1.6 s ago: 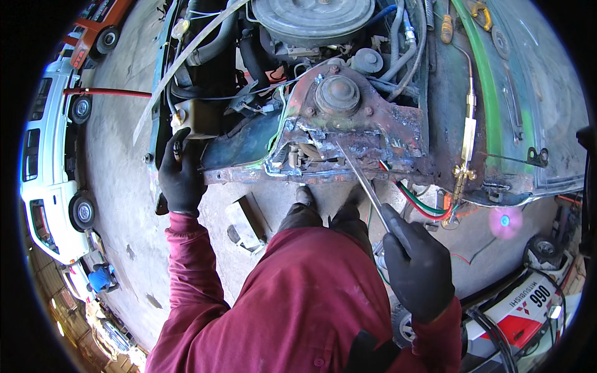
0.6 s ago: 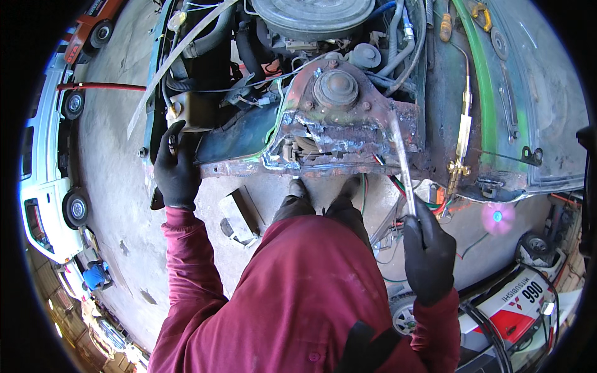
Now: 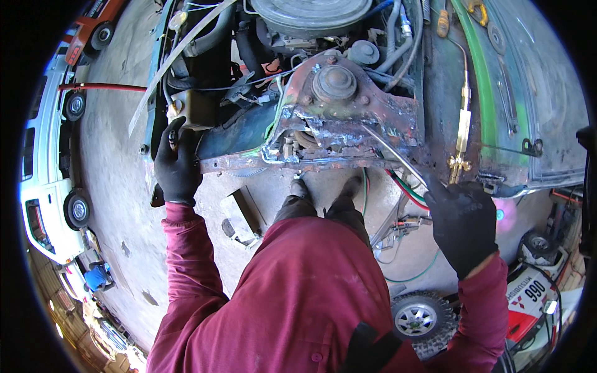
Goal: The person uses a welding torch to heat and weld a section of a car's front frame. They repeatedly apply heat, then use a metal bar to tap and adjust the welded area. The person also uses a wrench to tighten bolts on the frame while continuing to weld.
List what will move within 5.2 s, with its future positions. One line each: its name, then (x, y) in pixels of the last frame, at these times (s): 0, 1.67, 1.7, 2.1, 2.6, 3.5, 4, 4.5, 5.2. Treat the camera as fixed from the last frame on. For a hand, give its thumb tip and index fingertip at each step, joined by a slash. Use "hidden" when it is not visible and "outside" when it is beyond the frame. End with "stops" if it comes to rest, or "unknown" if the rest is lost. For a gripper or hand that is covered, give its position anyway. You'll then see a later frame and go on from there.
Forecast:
long steel bar: (401, 159) (383, 179) (384, 170) (408, 119) (379, 135) (387, 157) (418, 153) (444, 124) (450, 120)
small dark lighter: (173, 137) (173, 140) (173, 140) (161, 137) (162, 133) (158, 135) stops
left hand: (186, 135)/(185, 121) (190, 142)/(189, 129) (190, 142)/(189, 128) (177, 131)/(176, 118) (174, 127)/(172, 116) stops
right hand: (430, 200)/(426, 170) (413, 220)/(412, 188) (415, 219)/(416, 187) (425, 203)/(428, 173) (416, 183)/(409, 154) (419, 205)/(417, 180) (433, 196)/(437, 168) (448, 171)/(452, 148) (443, 169)/(457, 146)

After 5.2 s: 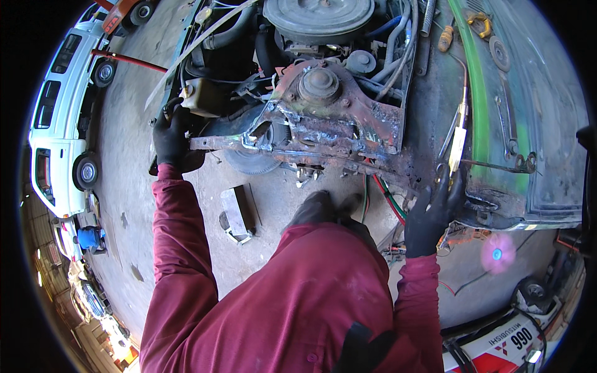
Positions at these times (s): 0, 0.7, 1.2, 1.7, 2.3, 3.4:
small dark lighter: (168, 113) (170, 116) (171, 117) (166, 115) (154, 93) (540, 282)
left hand: (180, 108)/(182, 99) (182, 111)/(184, 102) (182, 111)/(184, 103) (179, 109)/(181, 99) (173, 74)/(177, 54) (542, 282)/(548, 280)
right hand: (430, 187)/(448, 164) (446, 183)/(461, 179) (441, 184)/(471, 170) (431, 178)/(463, 171) (379, 280)/(398, 273) (412, 326)/(411, 325)

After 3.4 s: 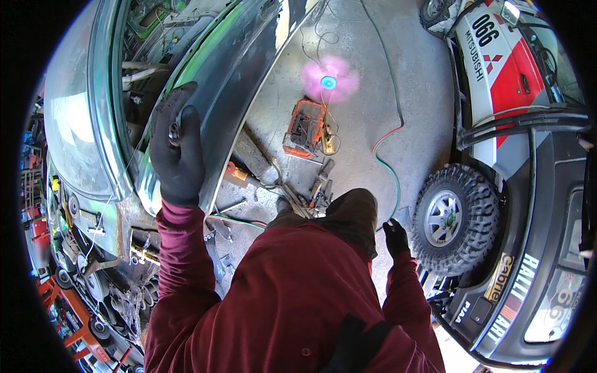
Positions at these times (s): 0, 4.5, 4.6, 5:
right hand: (384, 224)/(390, 219) (359, 80)/(347, 65) (371, 85)/(362, 69) (396, 123)/(397, 111)

